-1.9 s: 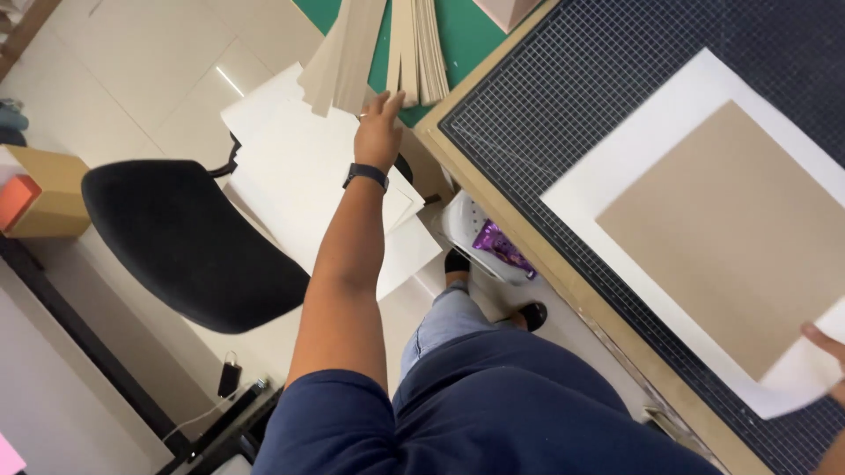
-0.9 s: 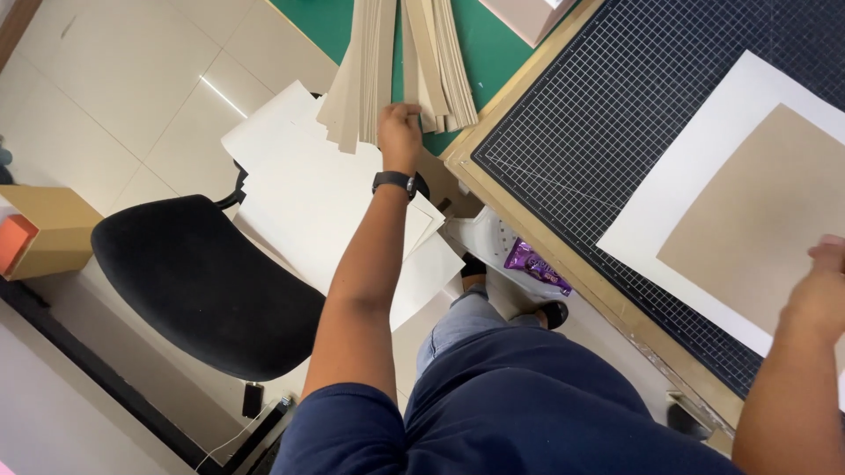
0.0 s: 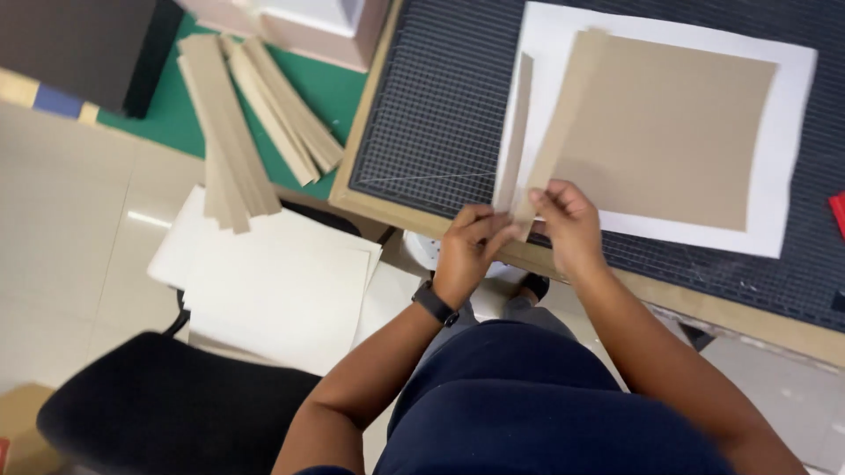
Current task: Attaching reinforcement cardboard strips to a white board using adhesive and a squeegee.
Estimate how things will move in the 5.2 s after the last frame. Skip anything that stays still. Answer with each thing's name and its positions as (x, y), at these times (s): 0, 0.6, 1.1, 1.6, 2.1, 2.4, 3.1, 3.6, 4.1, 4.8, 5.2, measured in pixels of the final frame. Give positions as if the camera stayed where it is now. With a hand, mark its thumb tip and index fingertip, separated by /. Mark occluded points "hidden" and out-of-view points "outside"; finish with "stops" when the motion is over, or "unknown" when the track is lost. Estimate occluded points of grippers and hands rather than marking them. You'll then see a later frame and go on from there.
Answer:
white sheet with brown cardboard panel: (664, 132) (664, 132) (656, 128) (669, 141) (675, 138) (681, 138) stops
narrow cardboard strip: (557, 132) (717, 143) (722, 134) (722, 149) (712, 137) (706, 139) stops
narrow cardboard strip: (515, 132) (711, 135) (696, 132) stops
left hand: (519, 229)/(512, 218) (694, 221)/(689, 190) (632, 151)/(615, 111) (678, 182)/(694, 141) (683, 160)/(704, 121) (690, 157)/(713, 125) (703, 160)/(730, 127) outside outside outside outside
right hand: (534, 193)/(536, 188) (698, 181)/(712, 171) (709, 174)/(722, 163) (719, 191)/(728, 179) (707, 174)/(716, 163) (693, 175)/(705, 165) outside outside outside outside outside

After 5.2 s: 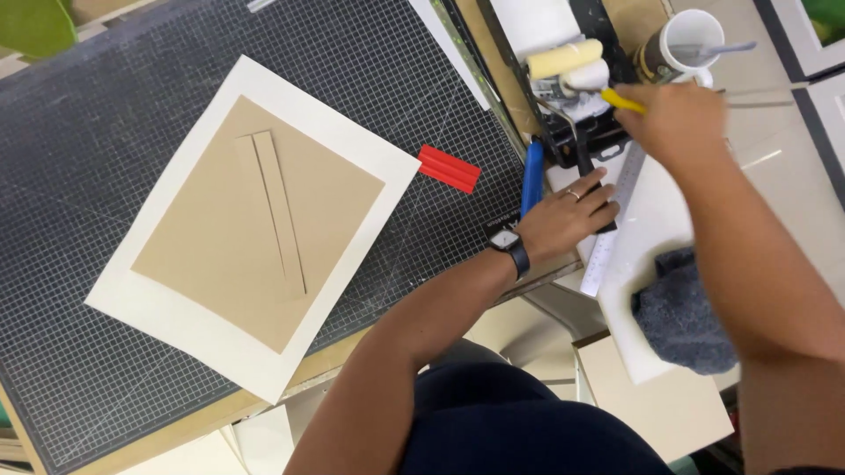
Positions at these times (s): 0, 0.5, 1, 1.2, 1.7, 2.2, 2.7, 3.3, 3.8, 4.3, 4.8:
small glue roller with yellow handle: (609, 96) (613, 92) (619, 106) (601, 70) (604, 64) (610, 84) (593, 77) (299, 218) (237, 254) (252, 266) (254, 237)
left hand: (589, 210)/(613, 205) (584, 207)/(612, 202) (591, 210)/(613, 205) (586, 208)/(614, 203) (592, 210)/(616, 203) (600, 212)/(619, 207) (604, 204)/(615, 201) (276, 286)/(274, 265) (298, 302)/(294, 276) (301, 301)/(298, 274) (293, 300)/(290, 275)
right hand: (619, 113)/(621, 86) (627, 100)/(630, 82) (633, 119)/(642, 94) (608, 91)/(614, 58) (618, 83)/(620, 55) (620, 98)/(627, 77) (602, 96)/(610, 72) (322, 244)/(310, 215) (246, 275)/(250, 259) (257, 295)/(267, 275) (259, 258)/(270, 239)

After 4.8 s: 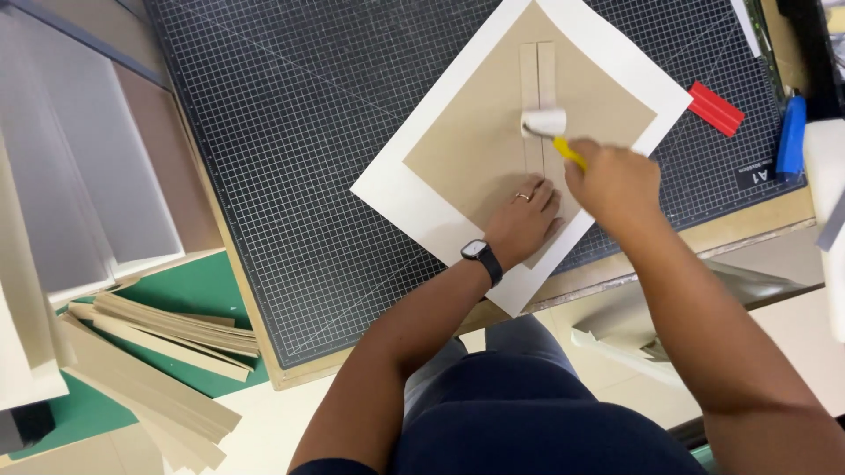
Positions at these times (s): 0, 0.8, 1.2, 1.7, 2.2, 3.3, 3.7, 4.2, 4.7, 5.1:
small glue roller with yellow handle: (560, 144) (560, 120) (561, 100) (560, 63) (557, 116) (574, 197) (559, 118) (555, 88) (553, 80) (558, 86)
left hand: (560, 218)/(555, 194) (560, 219)/(558, 194) (559, 216)/(557, 194) (559, 216)/(555, 193) (558, 219)/(555, 194) (560, 253)/(557, 215) stops
right hand: (576, 164)/(578, 148) (575, 144)/(576, 128) (579, 117)/(575, 102) (569, 81)/(576, 64) (568, 140)/(571, 121) (576, 224)/(583, 198) (558, 138)/(567, 116) (556, 106)/(559, 87) (556, 99)/(560, 77) (562, 102)/(566, 86)

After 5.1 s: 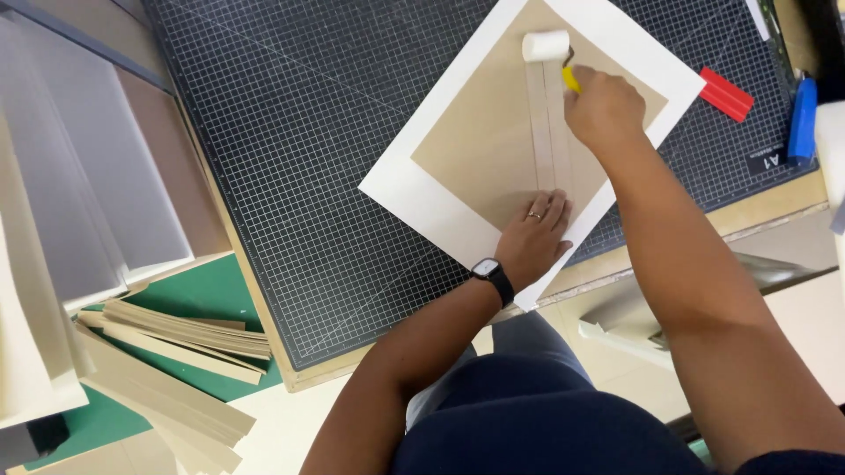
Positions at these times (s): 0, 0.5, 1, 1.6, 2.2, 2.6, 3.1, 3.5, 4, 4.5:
small glue roller with yellow handle: (568, 74) (580, 166) (588, 227) (587, 218) (590, 222) (569, 102) (588, 221) (591, 226) (573, 127) (578, 144)
left hand: (572, 242)/(569, 201) (571, 245)/(570, 205) (557, 263)/(551, 230) (549, 260)/(546, 236) (547, 258)/(546, 235) (545, 260)/(545, 233) stops
right hand: (572, 90)/(575, 73) (585, 194)/(588, 169) (591, 251)/(595, 229) (592, 240)/(594, 219) (597, 241)/(598, 222) (574, 118)/(580, 116) (593, 245)/(597, 224) (595, 249)/(597, 228) (576, 147)/(580, 132) (591, 161)/(593, 163)

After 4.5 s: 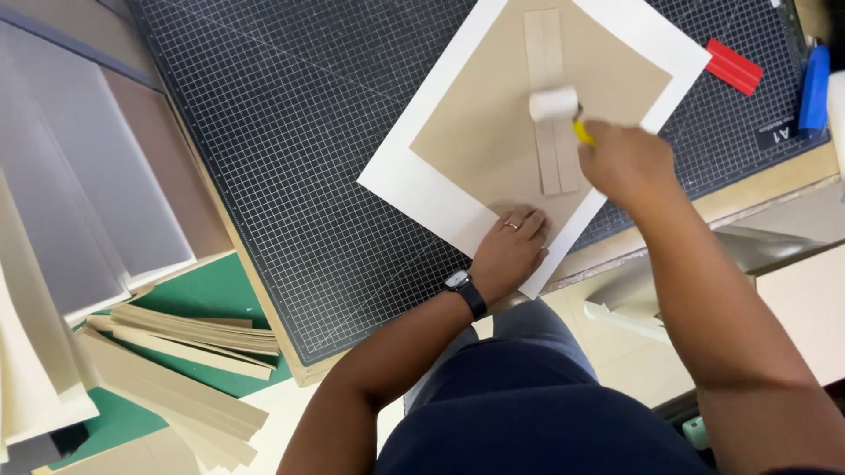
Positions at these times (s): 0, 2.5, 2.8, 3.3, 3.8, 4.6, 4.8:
white sheet with brown cardboard panel: (541, 111) (541, 111) (541, 111) (541, 111) (523, 106) (566, 94) (566, 94)
narrow cardboard strip: (560, 121) (663, 69) (655, 71) (716, 46) outside (725, 22) (697, 30)
small glue roller with yellow handle: (580, 128) hidden outside stops
left hand: (547, 252)/(548, 221) (612, 160)/(589, 128) (593, 165)/(575, 119) (708, 129)/(622, 101) (666, 75)/(677, 68) (597, 28)/outside (597, 30)/outside
right hand: (594, 145)/(596, 147) outside (688, 111)/(678, 88) (677, 60)/(669, 43) (783, 9)/outside (668, 64)/(673, 22) (650, 65)/(649, 28)

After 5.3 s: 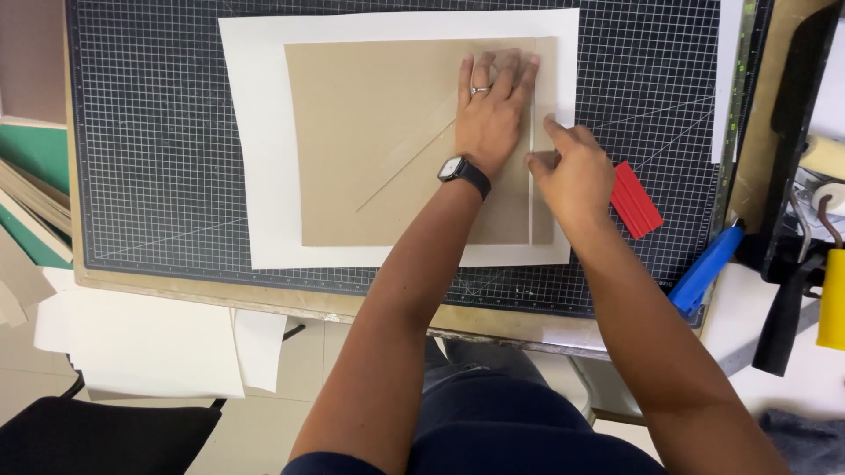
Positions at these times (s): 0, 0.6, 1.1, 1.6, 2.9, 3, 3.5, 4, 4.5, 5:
left hand: (512, 97)/(533, 58) (514, 97)/(532, 57) (513, 99)/(532, 57) (510, 93)/(531, 57) (534, 107)/(522, 82) (533, 105)/(532, 63) (537, 158)/(535, 121) (535, 165)/(534, 128) (534, 168)/(548, 132) (536, 170)/(546, 138)
right hand: (530, 158)/(548, 119) (530, 158)/(545, 119) (529, 158)/(545, 118) (532, 157)/(539, 120) (537, 212)/(549, 178) (536, 212)/(548, 178) (534, 214)/(545, 179) (553, 151)/(558, 127) (551, 148)/(541, 130) (544, 74)/(539, 57)

